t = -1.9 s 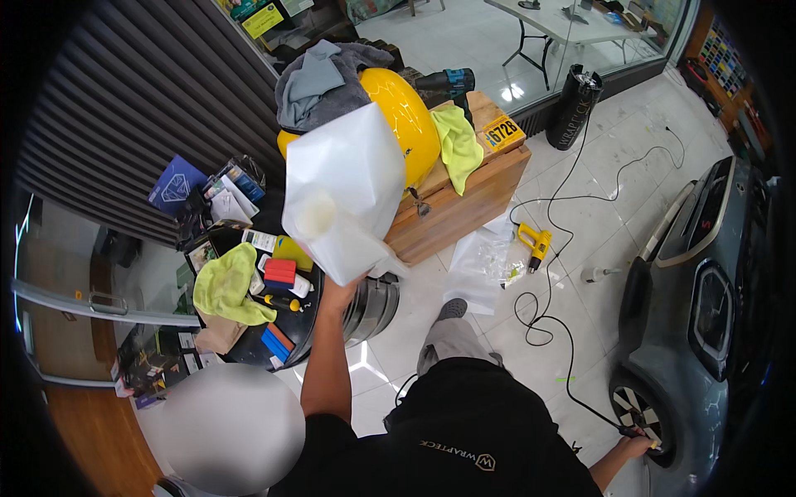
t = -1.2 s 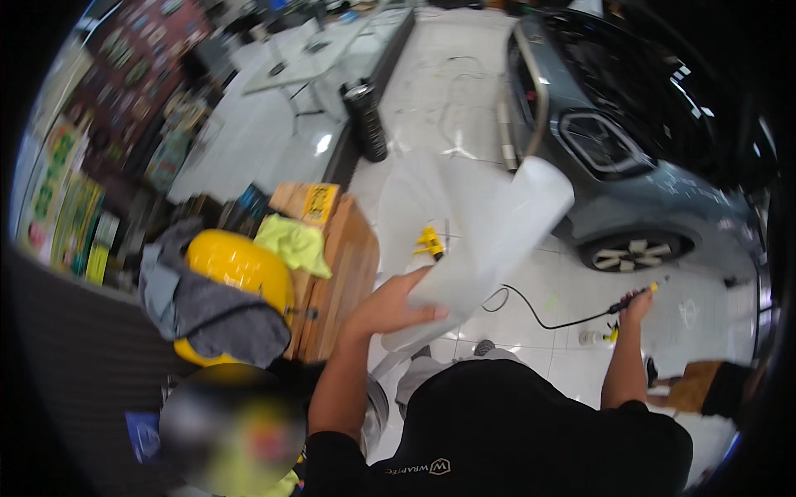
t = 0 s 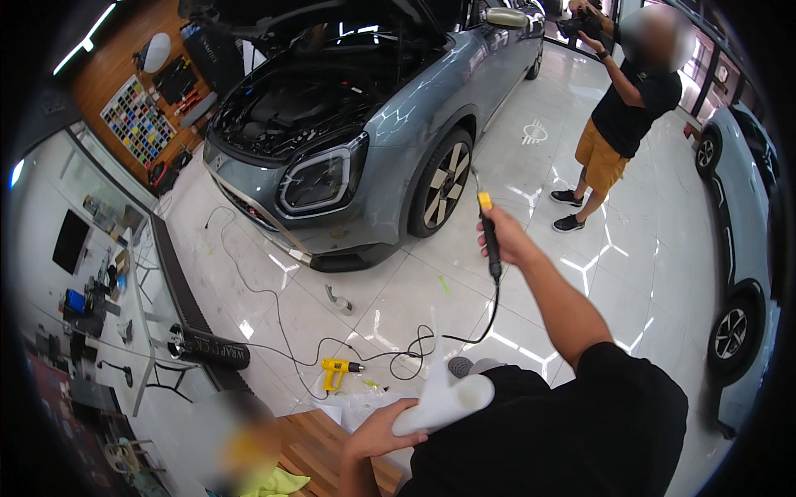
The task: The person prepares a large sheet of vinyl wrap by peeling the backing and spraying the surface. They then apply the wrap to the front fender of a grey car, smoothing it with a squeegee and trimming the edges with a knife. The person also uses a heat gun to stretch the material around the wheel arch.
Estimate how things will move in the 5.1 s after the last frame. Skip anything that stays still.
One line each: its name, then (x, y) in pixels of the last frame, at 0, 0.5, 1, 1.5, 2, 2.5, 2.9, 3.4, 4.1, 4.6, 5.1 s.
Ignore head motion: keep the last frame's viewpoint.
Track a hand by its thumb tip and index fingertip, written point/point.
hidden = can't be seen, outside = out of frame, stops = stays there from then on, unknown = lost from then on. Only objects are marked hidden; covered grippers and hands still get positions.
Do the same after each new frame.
translucent white vinyl wrap sheet: (445, 398) (321, 390) (325, 420) (325, 408) (330, 416) (336, 416) (328, 424) (324, 444) (324, 431) (314, 432) (306, 436)
yellow and black spray wand with hose: (488, 211) (531, 127) (516, 124) (513, 112) (507, 114) (510, 131) (467, 245) (457, 316) (453, 326) (424, 348) (414, 355)
left hand: (426, 439)/(420, 406) (327, 442)/(311, 416) (329, 446)/(309, 417) (336, 446)/(318, 419) (339, 445)/(324, 420) (343, 443)/(332, 422) (335, 458)/(322, 435) (329, 468)/(316, 442) (328, 466)/(317, 439) (319, 467)/(305, 441) (314, 474)/(298, 446)
right hand: (485, 210)/(478, 206) (528, 115)/(531, 135) (512, 111)/(515, 132) (510, 100)/(511, 119) (505, 104)/(507, 123) (507, 122)/(509, 142) (463, 249)/(464, 231) (454, 330)/(467, 300) (449, 340)/(464, 310) (418, 361)/(435, 337) (410, 367)/(426, 343)

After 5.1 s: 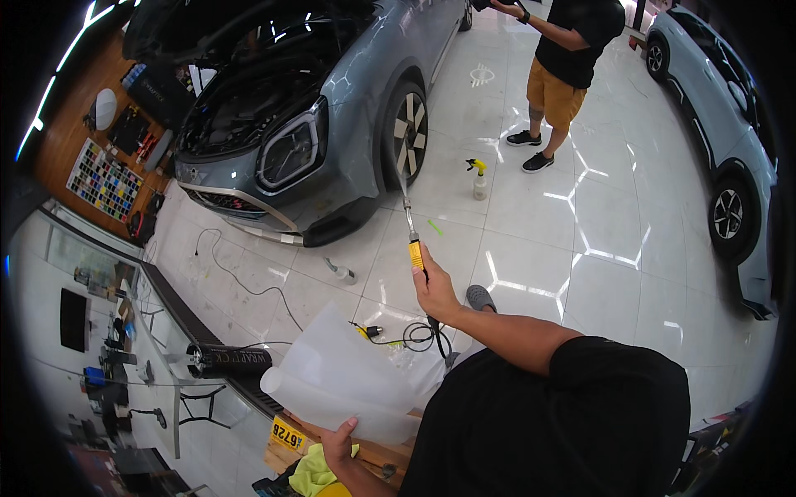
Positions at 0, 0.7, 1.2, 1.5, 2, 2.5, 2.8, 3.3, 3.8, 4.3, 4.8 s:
translucent white vinyl wrap sheet: (336, 379) (339, 376) (337, 378) (340, 375) (340, 374) (344, 373) (345, 371) (346, 371) (347, 371) (347, 372) (357, 365)
yellow and black spray wand with hose: (417, 256) (417, 260) (414, 265) (414, 263) (418, 261) (421, 257) (425, 251) (426, 248) (423, 254) (417, 263) (436, 227)
right hand: (416, 269)/(424, 242) (417, 274)/(425, 246) (415, 279)/(421, 252) (415, 278)/(422, 250) (419, 274)/(424, 247) (421, 271)/(429, 243) (424, 266)/(432, 239) (426, 262)/(435, 232) (423, 269)/(430, 241) (419, 278)/(425, 251) (437, 240)/(441, 216)

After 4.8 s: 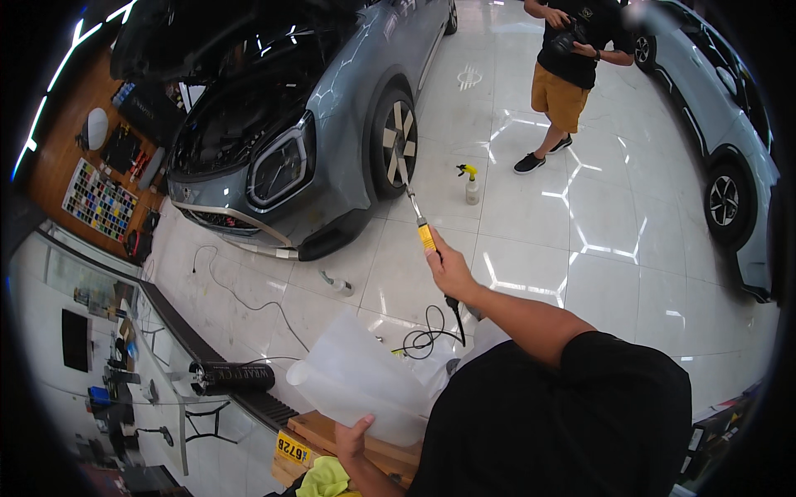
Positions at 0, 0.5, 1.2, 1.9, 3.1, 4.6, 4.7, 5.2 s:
translucent white vinyl wrap sheet: (356, 379) (375, 327) (386, 202) (361, 226) (469, 444) (450, 297) (449, 293) (471, 218)
yellow and black spray wand with hose: (427, 239) (448, 87) (448, 17) (463, 88) (288, 446) (289, 460) stops
left hand: (370, 417)/(352, 397) (392, 368)/(373, 355) (407, 226)/(382, 226) (410, 244)/(374, 269) (505, 405)/(505, 417) (487, 307)/(466, 323) (490, 301)/(469, 319) (495, 207)/(480, 230)
right hand: (429, 252)/(432, 228) (447, 88)/(440, 93) (450, 15)/(443, 17) (462, 88)/(458, 87) (296, 441)/(280, 441) (498, 190)/(500, 183) (492, 189)/(494, 182) (473, 179)/(470, 174)

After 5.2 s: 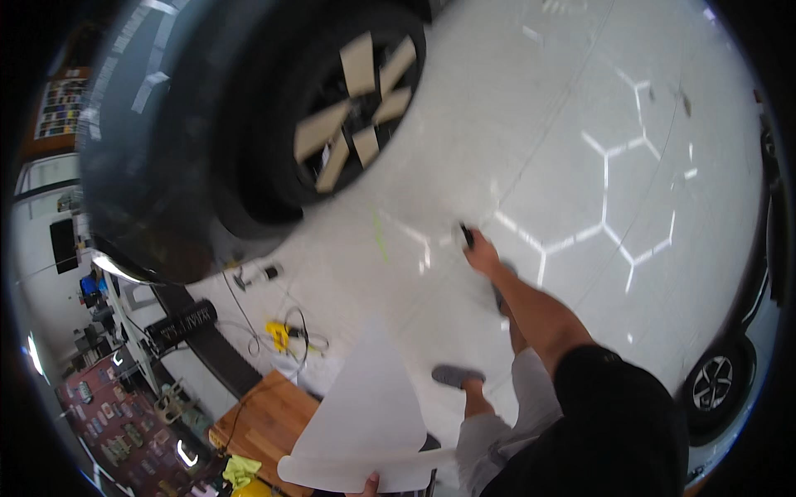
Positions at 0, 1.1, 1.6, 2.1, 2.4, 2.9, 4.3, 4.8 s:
translucent white vinyl wrap sheet: (367, 422) (355, 349) (412, 413) (402, 432) (414, 391) (488, 284) (732, 111) hidden
clear spray bottle with yellow trigger: (465, 237) hidden outside (288, 291) (513, 56) (592, 5) (590, 101) (590, 101)
left hand: (374, 476)/(352, 466) (409, 423)/(372, 408) (452, 458)/(424, 446) (433, 460)/(413, 448) (442, 431)/(421, 417) (522, 355)/(483, 347) (710, 266)/(676, 215) (630, 273)/(603, 257)

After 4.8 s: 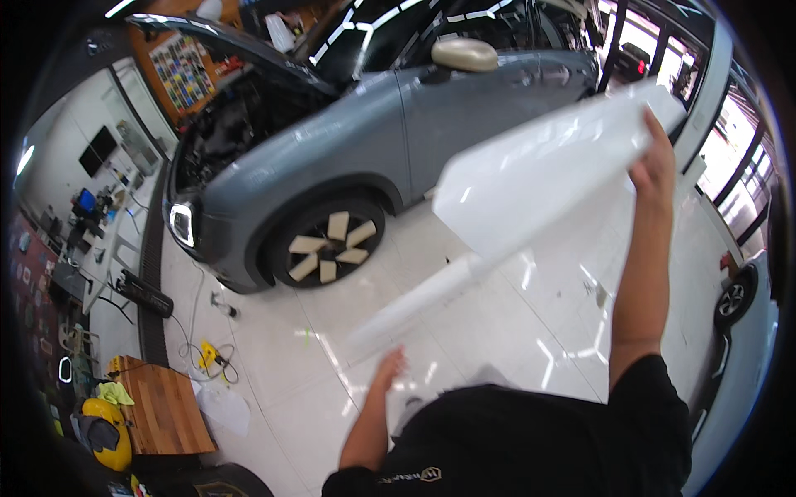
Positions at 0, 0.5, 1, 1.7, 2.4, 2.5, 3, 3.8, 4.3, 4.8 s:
translucent white vinyl wrap sheet: (535, 186) (336, 228) (626, 150) (687, 228) (655, 326) (641, 309) (589, 263) (403, 310) (389, 291) (502, 206)
left hand: (398, 345)/(397, 346) (437, 264)/(425, 241) (551, 225)/(551, 191) (547, 292)/(543, 268) (456, 309)/(470, 312) (470, 289)/(460, 259) (621, 190)/(651, 100) (330, 115)/(246, 109) (214, 155)/(162, 177) (326, 259)/(314, 260)
right hand: (639, 113)/(623, 109) (560, 341)/(561, 345) (606, 192)/(584, 172) (741, 218)/(724, 165) (729, 319)/(738, 285) (716, 308)/(720, 274) (644, 278)/(635, 231) (470, 241)/(416, 214) (529, 204)/(500, 181) (579, 56)/(565, 30)

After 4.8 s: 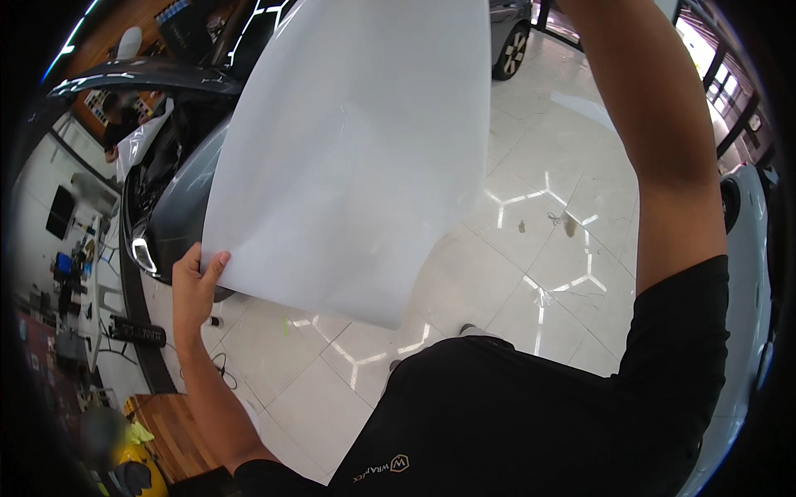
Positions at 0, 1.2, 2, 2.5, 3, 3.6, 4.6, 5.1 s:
translucent white vinyl wrap sheet: (354, 162) (353, 150) (327, 342) (294, 357) (384, 321) (419, 255) (368, 254) (311, 262)
left hand: (226, 251)/(221, 254) (131, 327)/(124, 324) (189, 412)/(184, 411) (185, 394)/(187, 399) (226, 332)/(221, 327) (153, 347)/(148, 351) (126, 325)/(119, 328) (129, 336)/(124, 339)
right hand: outside (520, 43)/(510, 23) (605, 148)/(603, 134) (680, 140)/(678, 125) (737, 191)/(741, 186) (656, 166)/(655, 162) (645, 173)/(649, 176) (646, 156)/(646, 154)

